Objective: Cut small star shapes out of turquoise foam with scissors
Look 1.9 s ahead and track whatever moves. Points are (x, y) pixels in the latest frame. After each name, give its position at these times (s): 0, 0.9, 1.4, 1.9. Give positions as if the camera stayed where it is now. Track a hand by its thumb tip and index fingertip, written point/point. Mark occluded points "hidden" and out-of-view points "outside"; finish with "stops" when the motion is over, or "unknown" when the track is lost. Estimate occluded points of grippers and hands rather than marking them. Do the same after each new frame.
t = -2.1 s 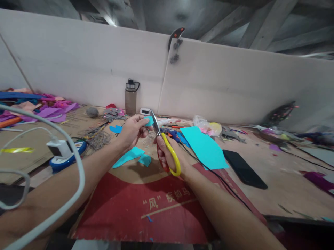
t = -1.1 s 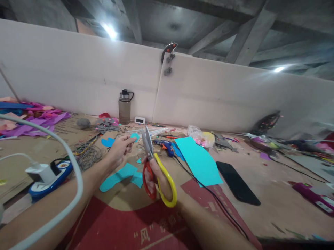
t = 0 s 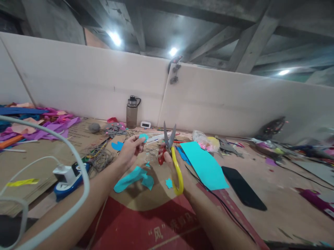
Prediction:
small turquoise foam piece: (144, 138) (147, 145) (151, 139) (163, 137)
left hand: (148, 138)/(142, 140) (152, 145)/(145, 145) (157, 141)/(149, 142) (169, 138)/(163, 136)
right hand: (163, 151)/(161, 148) (166, 155)/(162, 157) (160, 158)/(163, 151) (165, 153)/(163, 158)

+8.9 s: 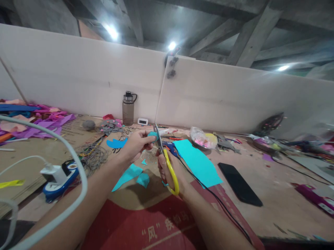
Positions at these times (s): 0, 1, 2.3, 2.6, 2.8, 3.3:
scissors with yellow and red handles: (165, 157) (169, 149) (176, 145) (176, 147) (175, 148) (174, 149)
small turquoise foam piece: (153, 135) (149, 141) (149, 143) (150, 142) (152, 144) (158, 151)
left hand: (161, 138)/(154, 138) (154, 142)/(150, 142) (152, 143)/(147, 143) (152, 142)/(148, 143) (157, 146)/(151, 145) (164, 152)/(157, 151)
right hand: (158, 154)/(157, 159) (161, 146)/(161, 148) (164, 144)/(163, 140) unknown

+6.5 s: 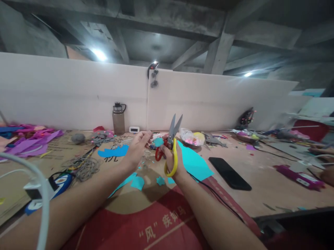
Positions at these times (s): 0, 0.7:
scissors with yellow and red handles: (171, 144) (161, 151)
small turquoise foam piece: (158, 142) (148, 137)
left hand: (151, 129)/(152, 135) (151, 137)/(146, 139)
right hand: (161, 144)/(163, 139) (149, 150)/(151, 146)

